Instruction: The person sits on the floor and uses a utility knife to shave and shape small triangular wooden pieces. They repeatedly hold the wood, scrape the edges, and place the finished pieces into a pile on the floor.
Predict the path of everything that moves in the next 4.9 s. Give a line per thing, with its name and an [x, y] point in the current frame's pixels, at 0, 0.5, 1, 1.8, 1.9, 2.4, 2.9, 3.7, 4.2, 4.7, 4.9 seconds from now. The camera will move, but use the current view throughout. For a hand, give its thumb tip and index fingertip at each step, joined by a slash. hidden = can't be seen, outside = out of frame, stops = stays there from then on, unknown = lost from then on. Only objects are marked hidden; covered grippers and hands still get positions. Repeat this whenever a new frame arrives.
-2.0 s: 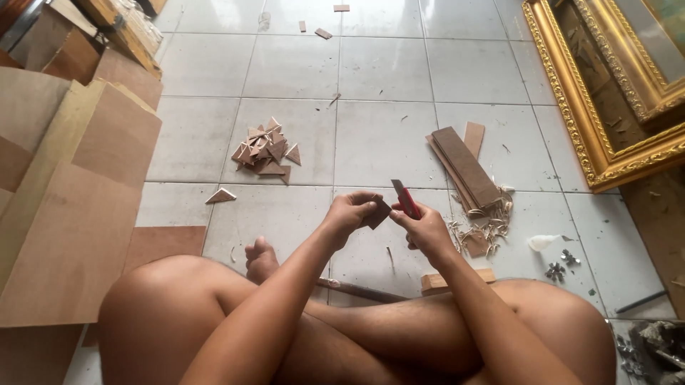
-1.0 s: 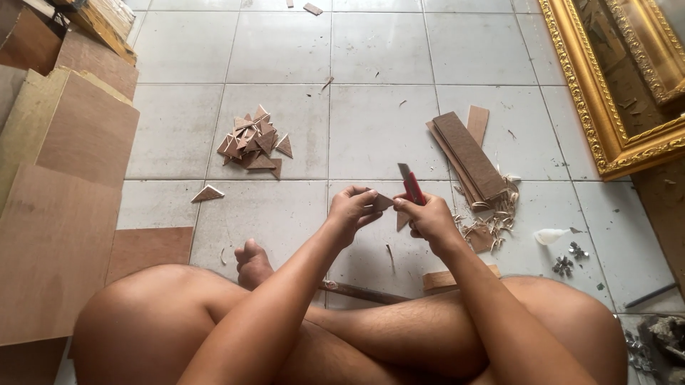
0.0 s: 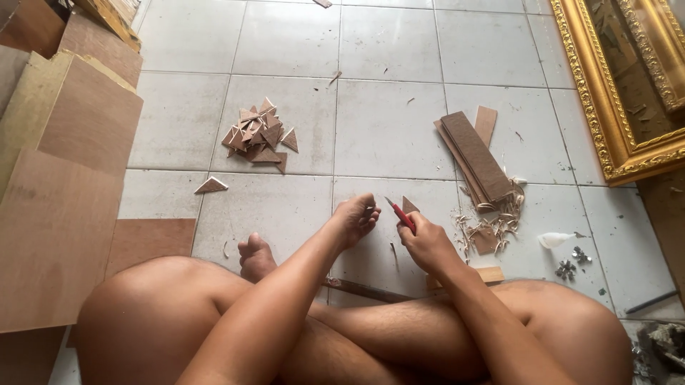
red utility knife: [404, 217] [396, 220] [392, 222] [391, 222] [391, 222] [389, 217] [389, 218] [420, 188] [430, 182] [437, 179] [415, 186]
small triangular wooden piece: [370, 209] [368, 204] [370, 206] [370, 207] [370, 207] [371, 207] [371, 208] [384, 208] [399, 198] [379, 190] [390, 211]
left hand: [377, 206]/[374, 205] [361, 202]/[360, 213] [363, 206]/[367, 214] [364, 207]/[368, 215] [364, 207]/[369, 216] [364, 207]/[369, 216] [365, 208]/[369, 216] [381, 202]/[374, 216] [404, 192]/[393, 192] [398, 202]/[391, 194] [401, 224]/[394, 217]
right hand: [404, 227]/[400, 227] [394, 216]/[404, 240] [387, 216]/[402, 241] [387, 216]/[401, 239] [387, 216]/[400, 239] [386, 210]/[400, 231] [385, 213]/[401, 240] [404, 184]/[404, 209] [409, 191]/[422, 197] [412, 177]/[415, 188] [391, 195]/[396, 202]

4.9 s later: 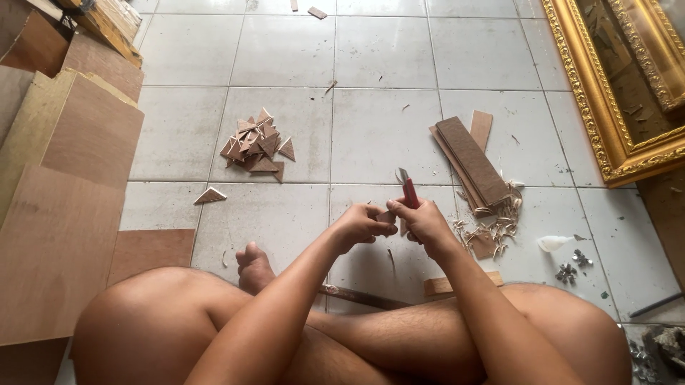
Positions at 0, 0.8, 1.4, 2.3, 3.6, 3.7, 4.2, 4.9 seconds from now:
red utility knife: [410, 192] [386, 222] [383, 227] [383, 229] [379, 225] [382, 222] [399, 216] [378, 227]
small triangular wooden piece: [386, 217] [362, 213] [362, 215] [363, 215] [363, 219] [364, 215] [375, 208] [348, 220]
left hand: [397, 230]/[391, 223] [357, 213]/[363, 220] [355, 212]/[364, 221] [358, 211]/[367, 222] [357, 209]/[362, 218] [358, 210]/[367, 220] [367, 194]/[374, 221] [344, 221]/[353, 230]
right hand: [386, 201]/[391, 208] [381, 211]/[390, 243] [378, 221]/[395, 254] [376, 218]/[392, 251] [370, 211]/[389, 234] [370, 211]/[391, 234] [407, 195]/[379, 222] [361, 240]/[364, 242]

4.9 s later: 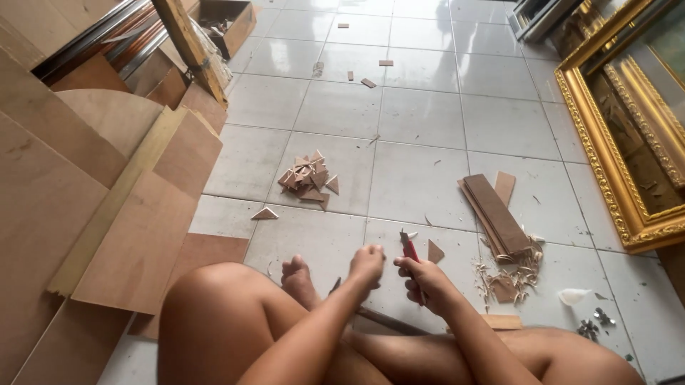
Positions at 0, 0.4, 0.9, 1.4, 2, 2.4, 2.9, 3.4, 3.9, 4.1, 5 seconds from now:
red utility knife: [410, 251] [396, 244] [362, 204] [408, 220] [442, 242] [386, 228] [467, 219] [435, 236] [429, 231] [433, 233] [407, 256]
small triangular wooden piece: [383, 244] [370, 249] hidden hidden hidden hidden hidden hidden hidden hidden hidden
small triangular wooden piece: [435, 251] [435, 251] [435, 251] [435, 251] [427, 265] [347, 208] [396, 218] [404, 235] [399, 232] [402, 233] [389, 240]
left hand: [378, 247]/[384, 257] [337, 223]/[344, 226] [312, 226]/[323, 229] [326, 218]/[338, 225] [401, 243]/[391, 242] [339, 211]/[350, 220] [385, 223]/[390, 220] [388, 240]/[390, 218] [399, 227]/[402, 218] [400, 233]/[407, 229] [389, 239]/[393, 241]
right hand: [395, 260]/[396, 264] [384, 256]/[389, 244] [342, 218]/[351, 219] [390, 243]/[400, 233] [414, 248]/[425, 251] [384, 209]/[379, 207] [450, 217]/[450, 220] [411, 242]/[414, 239] [412, 232]/[410, 235] [418, 229]/[415, 242] [408, 260]/[418, 269]

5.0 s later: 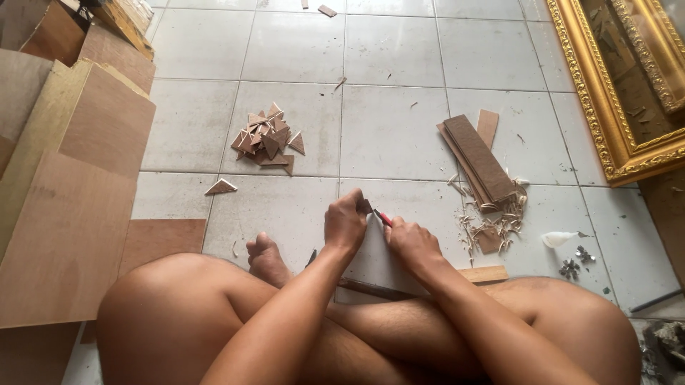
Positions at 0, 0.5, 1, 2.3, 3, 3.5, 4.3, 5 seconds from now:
red utility knife: [385, 220] [383, 221] [406, 204] [382, 223] [383, 224] [379, 227] [380, 227] [388, 220]
left hand: [364, 207]/[368, 209] [363, 208]/[367, 209] [370, 209]/[376, 186] [356, 213]/[365, 221] stops
right hand: [387, 226]/[398, 233] [385, 227]/[397, 234] [389, 211]/[389, 213] [378, 217]/[398, 247] [379, 216]/[395, 247] [376, 219]/[393, 247] [375, 218]/[395, 249] [386, 214]/[396, 233]

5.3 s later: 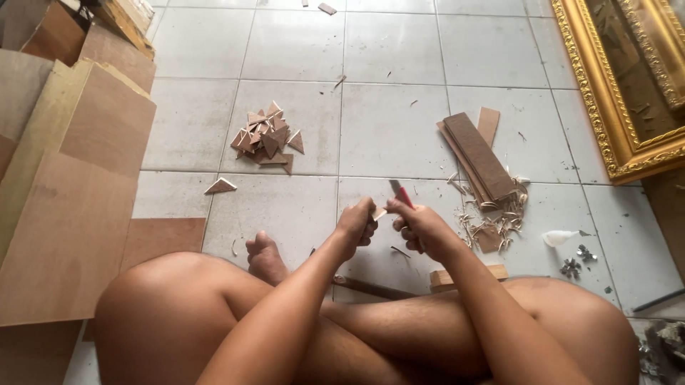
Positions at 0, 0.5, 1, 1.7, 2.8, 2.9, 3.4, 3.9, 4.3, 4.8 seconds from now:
red utility knife: [401, 197] [383, 224] [408, 197] [392, 217] [391, 216] [394, 219] [388, 225] [391, 225] [391, 220] [390, 217]
small triangular wooden piece: [378, 214] [318, 180] [371, 200] [368, 211] [372, 215] stops
left hand: [375, 206]/[374, 218] [322, 180]/[331, 191] [371, 202]/[373, 210] [361, 211]/[366, 220] [365, 215]/[372, 225] stops
right hand: [385, 199]/[388, 213] [371, 204]/[355, 210] [392, 191]/[388, 204] [387, 214]/[395, 236] [384, 207]/[403, 229] [384, 212]/[403, 236] [379, 219]/[399, 243] [379, 217]/[400, 244] [383, 211]/[402, 238] [383, 209]/[400, 232]

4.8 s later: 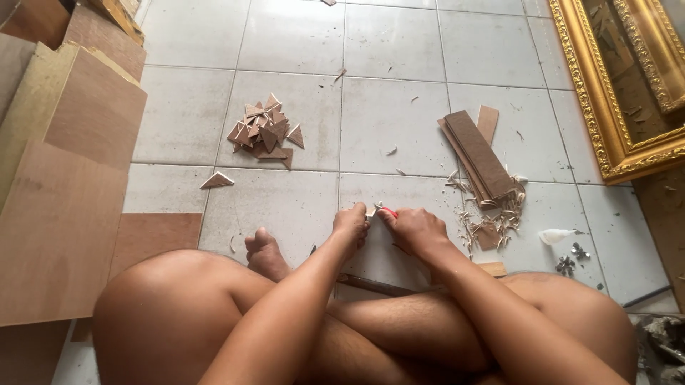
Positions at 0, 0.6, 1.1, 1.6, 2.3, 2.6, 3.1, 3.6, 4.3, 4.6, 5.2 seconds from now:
red utility knife: [390, 213] [395, 203] [384, 204] [383, 209] [385, 210] [383, 212] [386, 214] [411, 190] [419, 196] [427, 187] [417, 174]
small triangular wooden piece: [369, 212] [366, 198] [368, 201] [368, 203] [368, 203] [368, 203] [367, 204] [374, 194] [339, 180] [374, 190] [388, 176]
left hand: [362, 211]/[368, 219] [366, 202]/[368, 200] [370, 200]/[371, 206] [369, 204]/[370, 207] [368, 205]/[370, 207] [366, 205]/[369, 208] [369, 205]/[370, 208] [387, 199]/[376, 195] [348, 182]/[341, 181] [370, 184]/[370, 187] [391, 218]/[386, 218]
right hand: [383, 205]/[398, 228] [397, 208]/[398, 216] [388, 213]/[392, 215] [385, 219]/[392, 220] [387, 219]/[395, 222] [385, 220]/[393, 223] [386, 222]/[396, 226] [392, 198]/[392, 199] [433, 178]/[421, 175] [410, 176]/[415, 186] [391, 173]/[400, 182]

